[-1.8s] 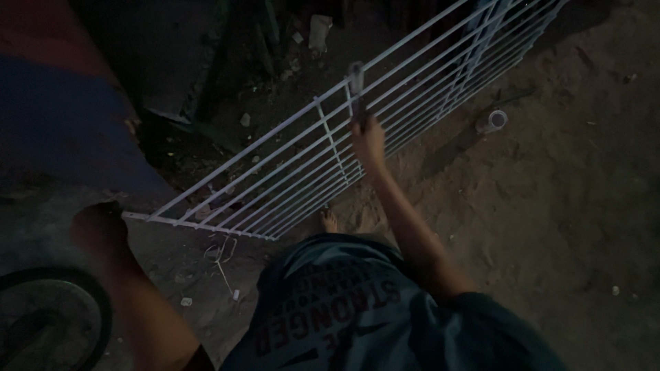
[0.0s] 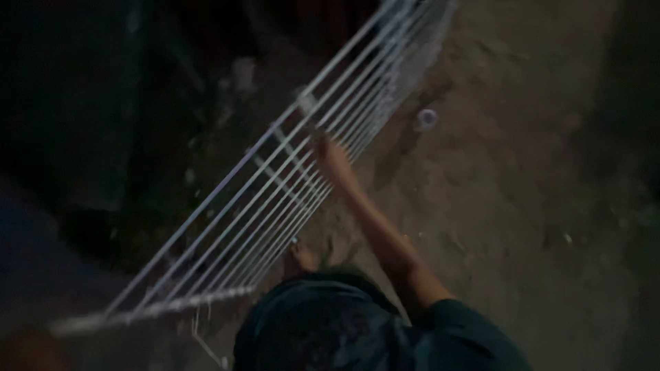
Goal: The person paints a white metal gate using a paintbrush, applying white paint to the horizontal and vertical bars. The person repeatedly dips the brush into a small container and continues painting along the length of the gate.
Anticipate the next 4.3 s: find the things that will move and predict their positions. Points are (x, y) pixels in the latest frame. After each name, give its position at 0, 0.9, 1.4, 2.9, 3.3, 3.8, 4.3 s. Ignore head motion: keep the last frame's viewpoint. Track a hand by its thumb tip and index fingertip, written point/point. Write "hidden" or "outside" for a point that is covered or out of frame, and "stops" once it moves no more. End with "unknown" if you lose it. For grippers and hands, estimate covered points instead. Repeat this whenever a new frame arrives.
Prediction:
small paint roller: (310, 115) (318, 160) (316, 157) (321, 162) (321, 164) (323, 165) (330, 163)
left hand: (54, 306)/(45, 308) (166, 192)/(155, 191) (147, 207)/(150, 211) (167, 214)/(163, 214) (187, 212)/(181, 207) (182, 211)/(176, 205) (198, 201)/(187, 183)
right hand: (318, 143)/(317, 135) (325, 190)/(322, 191) (323, 186)/(321, 192) (329, 190)/(325, 194) (328, 192)/(324, 195) (331, 194)/(326, 198) (342, 195)/(338, 199)

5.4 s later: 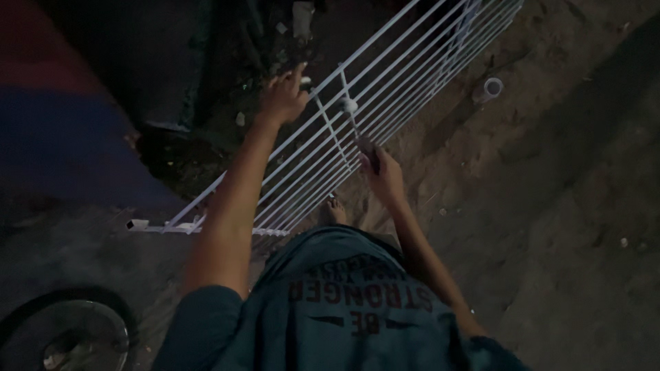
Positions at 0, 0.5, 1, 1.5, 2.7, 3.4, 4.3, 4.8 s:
small paint roller: (354, 120) (312, 100) (354, 123) (379, 132) (372, 63) (380, 60) (396, 52) (415, 50)
left hand: (306, 87)/(302, 53) (239, 98)/(224, 67) (252, 98)/(247, 77) (325, 87)/(330, 66) (307, 90)/(319, 85) (304, 97)/(312, 88) (313, 96)/(322, 88) (310, 114)/(319, 102)
right hand: (364, 159)/(368, 145) (329, 133)/(332, 115) (370, 155)/(366, 141) (391, 163)/(389, 162) (374, 85)/(357, 90) (385, 85)/(366, 101) (396, 79)/(379, 90) (412, 78)/(394, 82)

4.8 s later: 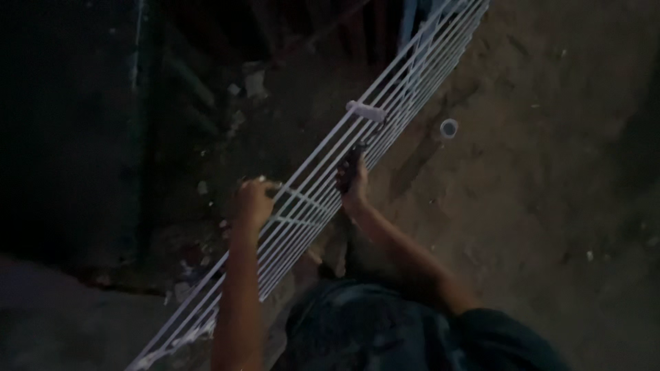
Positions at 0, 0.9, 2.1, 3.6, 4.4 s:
small paint roller: (365, 124) (389, 75) (378, 89) (434, 80) (403, 69)
left hand: (267, 202)/(275, 186) (254, 203)/(258, 201) (250, 189)/(245, 196) (284, 153)/(273, 142) (370, 40)/(370, 33)
right hand: (366, 151)/(349, 154) (388, 100)/(364, 109) (388, 108)/(367, 131) (442, 92)/(426, 120) (419, 84)/(402, 105)

